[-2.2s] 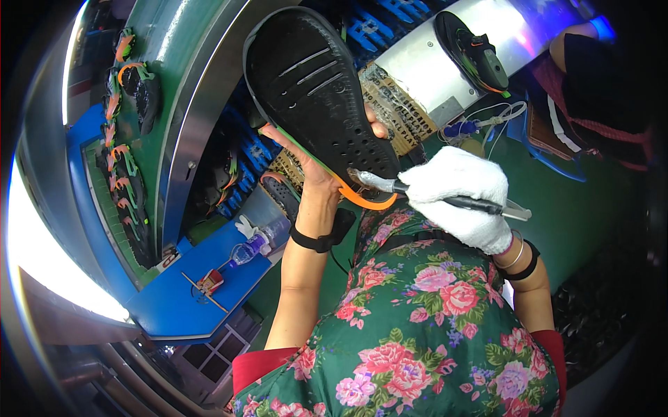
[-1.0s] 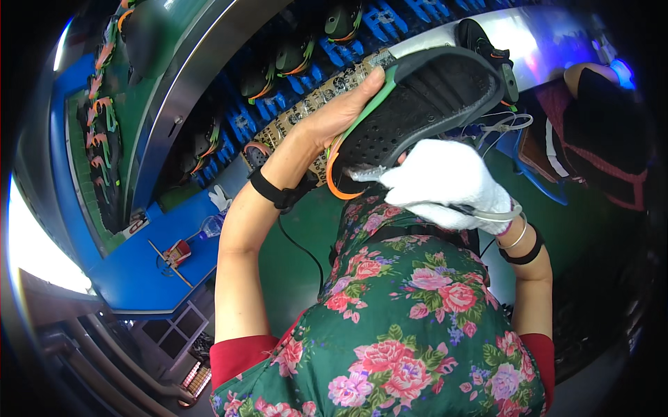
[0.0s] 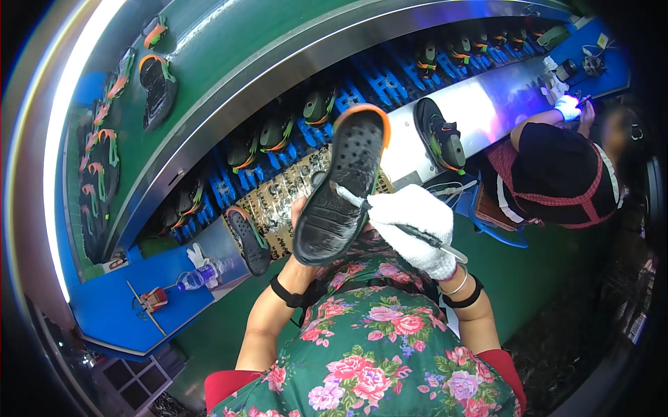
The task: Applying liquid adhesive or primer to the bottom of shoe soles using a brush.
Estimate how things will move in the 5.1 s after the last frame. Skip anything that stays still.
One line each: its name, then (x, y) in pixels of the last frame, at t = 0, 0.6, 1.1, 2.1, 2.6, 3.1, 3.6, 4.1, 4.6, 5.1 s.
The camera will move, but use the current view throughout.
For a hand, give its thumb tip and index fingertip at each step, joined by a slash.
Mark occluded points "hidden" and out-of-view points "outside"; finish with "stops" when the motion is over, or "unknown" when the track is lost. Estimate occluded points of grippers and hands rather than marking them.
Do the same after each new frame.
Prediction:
black sole with orange and green trim: (341, 188) (341, 181) (349, 162) (305, 149) (302, 142) (300, 142) (336, 132) (374, 153) (356, 145) (355, 168)
glue brush with feed tube: (365, 204) (354, 150) (348, 170) (351, 180) (347, 213) (360, 200) (353, 213) (352, 237) (359, 231) (377, 146)
left hand: (290, 188)/(343, 181) (310, 191)/(365, 180) (320, 181)/(377, 171) (273, 157)/(348, 126) (274, 148)/(349, 120) (269, 146)/(348, 118) (291, 131)/(364, 122) (328, 145)/(365, 149) (319, 135)/(368, 140) (325, 157)/(372, 161)
right hand: (378, 222)/(377, 213) (372, 207)/(353, 183) (362, 212)/(356, 191) (371, 211)/(361, 200) (365, 238)/(359, 229) (375, 220)/(375, 213) (367, 243)/(358, 234) (380, 259)/(366, 256) (379, 238)/(378, 230) (390, 178)/(377, 167)

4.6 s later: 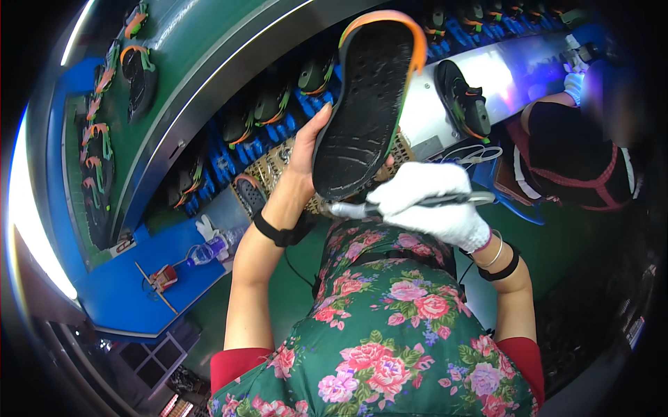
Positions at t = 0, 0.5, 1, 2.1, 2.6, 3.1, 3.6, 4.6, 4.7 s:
black sole with orange and green trim: (365, 109) (364, 135) (339, 105) (160, 66) stops
black sole with orange and green trim: hidden hidden hidden hidden hidden hidden outside (343, 214) (341, 214)
glue brush with feed tube: (367, 211) (389, 112) (385, 215) (397, 179) (476, 157) (486, 144) (446, 134) (347, 186) (345, 185)
left hand: (321, 100)/(378, 104) (330, 124)/(384, 128) (288, 106)/(358, 93) (162, 73)/(213, 40) outside outside (237, 14)/(216, 13) (297, 178)/(372, 189) (293, 176)/(369, 186)
right hand: (390, 219)/(389, 210) (403, 149)/(389, 137) (408, 217)/(405, 207) (415, 181)/(405, 170) (491, 168)/(493, 155) (499, 152)/(498, 140) (461, 141)/(458, 130) (371, 200)/(361, 176) (368, 202)/(358, 179)

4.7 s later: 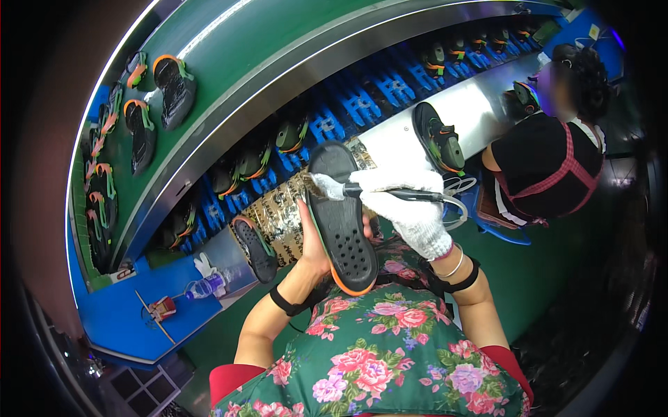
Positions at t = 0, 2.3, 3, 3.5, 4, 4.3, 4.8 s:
black sole with orange and green trim: (342, 221) (334, 169) (330, 157) (329, 149) (339, 139) (344, 135) (349, 132)
glue brush with feed tube: (347, 190) (342, 200) (351, 211) (359, 217) (362, 219) (366, 220) (370, 220)
left hand: (293, 201)/(362, 204) (278, 173)/(358, 171) (262, 163)/(344, 150) (256, 157)/(338, 144) (259, 154)/(344, 143) (258, 153)/(351, 141) (260, 145)/(353, 133)
right hand: (367, 202)/(357, 186) (359, 232)/(346, 221) (367, 245)/(358, 235) (377, 239)/(370, 225) (382, 233)/(382, 227) (385, 233)/(385, 227) (388, 237)/(389, 230)

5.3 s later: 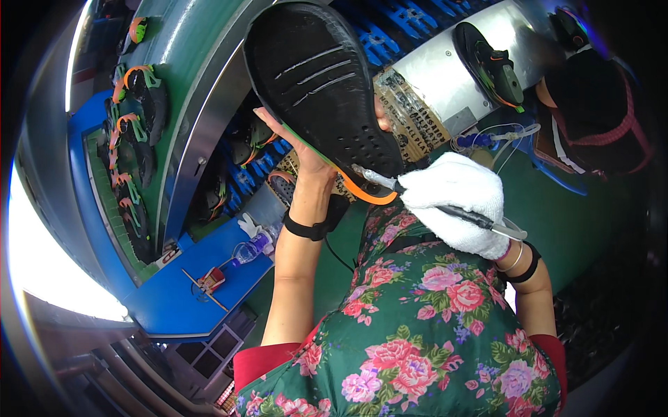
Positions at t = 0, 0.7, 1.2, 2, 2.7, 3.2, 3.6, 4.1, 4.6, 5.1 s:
black sole with orange and green trim: (322, 99) (324, 99) (397, 118) (382, 139) (389, 138) (392, 136) (385, 115) (353, 105) (332, 92) (320, 86)
glue brush with feed tube: (395, 185) (397, 194) (395, 199) (404, 144) (414, 144) (386, 92) (384, 115) (386, 134) (378, 169) (399, 153)
left hand: (241, 122)/(356, 82) (281, 116)/(366, 103) (312, 80)/(409, 85) (356, 115)/(395, 119) (333, 146)/(389, 125) (355, 143)/(410, 125) (348, 135)/(413, 114) (317, 117)/(394, 82) (297, 106)/(385, 60) (275, 108)/(376, 56)
right hand: (416, 204)/(414, 197) (423, 215)/(417, 206) (422, 230)/(404, 225) (425, 154)/(418, 135) (436, 165)/(433, 156) (419, 164)/(389, 144) (417, 173)/(393, 151) (416, 176)/(402, 154) (406, 199)/(394, 193) (420, 195)/(419, 187)

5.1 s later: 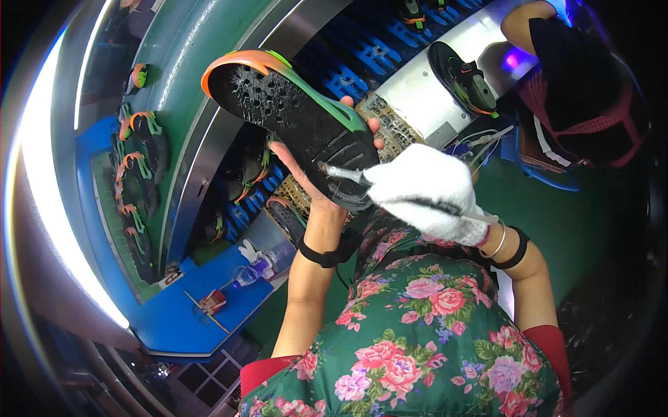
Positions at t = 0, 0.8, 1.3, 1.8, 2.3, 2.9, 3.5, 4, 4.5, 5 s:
black sole with orange and green trim: (297, 125) (333, 119) (342, 110) (370, 135) (308, 116) (148, 130) (129, 141) stops
glue brush with feed tube: (361, 177) (366, 189) (369, 189) (386, 67) (372, 193) (413, 157) (408, 165) (333, 186) (353, 186) hidden
left hand: (263, 145)/(342, 95) (295, 113)/(362, 95) (310, 107)/(364, 97) (343, 128)/(396, 126) (300, 117)/(358, 98) (163, 135)/(188, 87) (179, 125)/(185, 112) (278, 54)/(281, 45) (313, 37)/(311, 32) (307, 26)/(317, 20)
right hand: (383, 210)/(378, 204) (394, 219)/(375, 216) (390, 213)/(384, 207) (413, 104)/(397, 88) (397, 206)/(388, 199) (432, 159)/(422, 146) (419, 165)/(404, 155) (357, 200)/(335, 186) (352, 201)/(339, 172) (357, 212)/(345, 187)

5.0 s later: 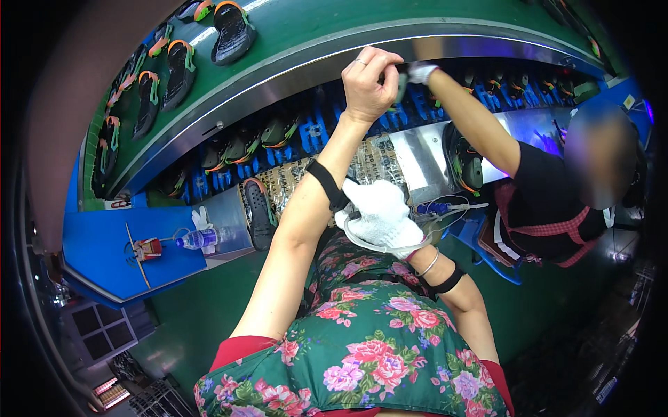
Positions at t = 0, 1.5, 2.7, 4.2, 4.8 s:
black sole with orange and green trim: hidden hidden hidden (520, 0) (390, 27)
left hand: (387, 59)/(396, 59) (521, 248)/(524, 255) (476, 184)/(483, 193) (507, 3)/outside (316, 47)/(304, 37)
right hand: (340, 215)/(341, 191) (371, 259)/(370, 254) (410, 199)/(407, 193) (437, 186)/(435, 175) (415, 182)/(414, 169)

